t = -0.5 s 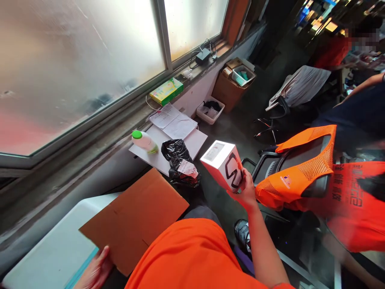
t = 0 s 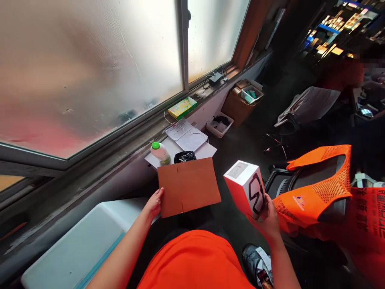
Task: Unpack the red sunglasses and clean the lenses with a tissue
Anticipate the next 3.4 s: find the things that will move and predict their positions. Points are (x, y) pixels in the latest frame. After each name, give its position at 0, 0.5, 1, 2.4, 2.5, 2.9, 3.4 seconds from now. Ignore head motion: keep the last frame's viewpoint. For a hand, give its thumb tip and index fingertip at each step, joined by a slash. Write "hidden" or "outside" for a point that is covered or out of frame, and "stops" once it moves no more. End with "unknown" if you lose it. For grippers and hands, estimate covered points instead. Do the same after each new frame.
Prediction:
flat brown cardboard sheet: (189, 186) (186, 174) (183, 172) (183, 172) hidden hidden hidden
white box with glasses picture: (247, 189) (242, 182) (233, 188) hidden hidden hidden hidden
left hand: (162, 187)/(165, 187) (172, 175)/(174, 176) (201, 196)/(195, 178) unknown
right hand: (247, 213)/(263, 194) (245, 201)/(258, 184) (235, 216)/(252, 198) unknown

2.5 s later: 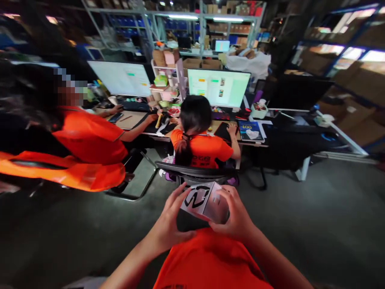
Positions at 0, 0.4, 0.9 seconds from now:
white box with glasses picture: (205, 202) (218, 226) (206, 237)
left hand: (193, 229)/(188, 191) (209, 246)/(227, 203) (193, 256)/(221, 217)
right hand: (214, 222)/(215, 193) (217, 259)/(224, 220) outside/(208, 231)

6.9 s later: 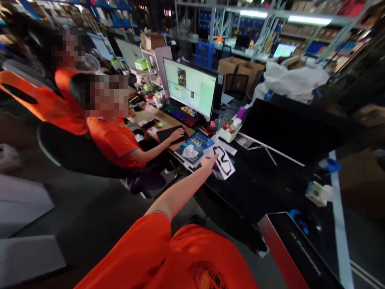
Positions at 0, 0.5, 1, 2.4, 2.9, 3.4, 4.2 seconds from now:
rectangular inner box tray: hidden hidden hidden (252, 199) (251, 191) stops
black glasses case: hidden hidden hidden (254, 212) (260, 201) (286, 218) (289, 222)

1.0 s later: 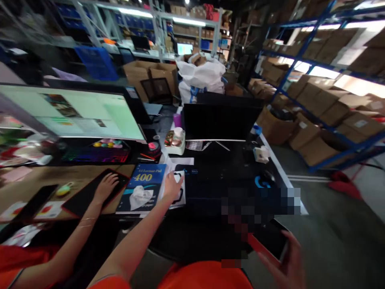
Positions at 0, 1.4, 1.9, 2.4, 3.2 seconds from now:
white box with glasses picture: (177, 189) (178, 187) (178, 187) (178, 187) (178, 181)
rectangular inner box tray: hidden (231, 206) (225, 195) stops
black glasses case: hidden (238, 212) (235, 194) (257, 193) (260, 194)
left hand: (186, 175)/(182, 170) (230, 212)/(219, 194) (210, 195)/(203, 190) unknown

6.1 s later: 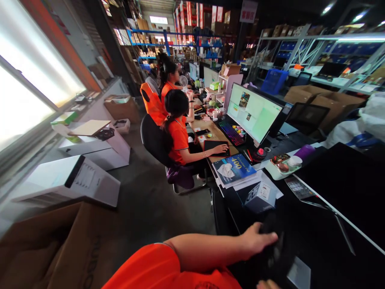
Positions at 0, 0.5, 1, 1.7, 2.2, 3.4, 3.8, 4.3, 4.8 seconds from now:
black glasses case: (272, 242) (264, 233) (255, 215) (261, 229) (271, 242) (308, 257) (288, 248) (285, 252) (297, 258)
sunglasses wrapped in white tissue: hidden hidden hidden (266, 235) (288, 253) (314, 288) (296, 266) (317, 284) outside

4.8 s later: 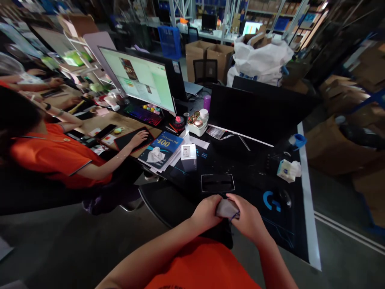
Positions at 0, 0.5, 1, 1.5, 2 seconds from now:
sunglasses wrapped in white tissue: (227, 210) (208, 202) (210, 203) (199, 218) (199, 220)
left hand: (221, 218)/(225, 206) (212, 212)/(207, 203) (204, 217)/(205, 191) (198, 227)/(207, 208) (197, 226)/(198, 218)
right hand: (234, 216)/(225, 197) (219, 207)/(219, 196) (220, 207)/(215, 204) (215, 213)/(205, 213) (206, 231)/(205, 213)

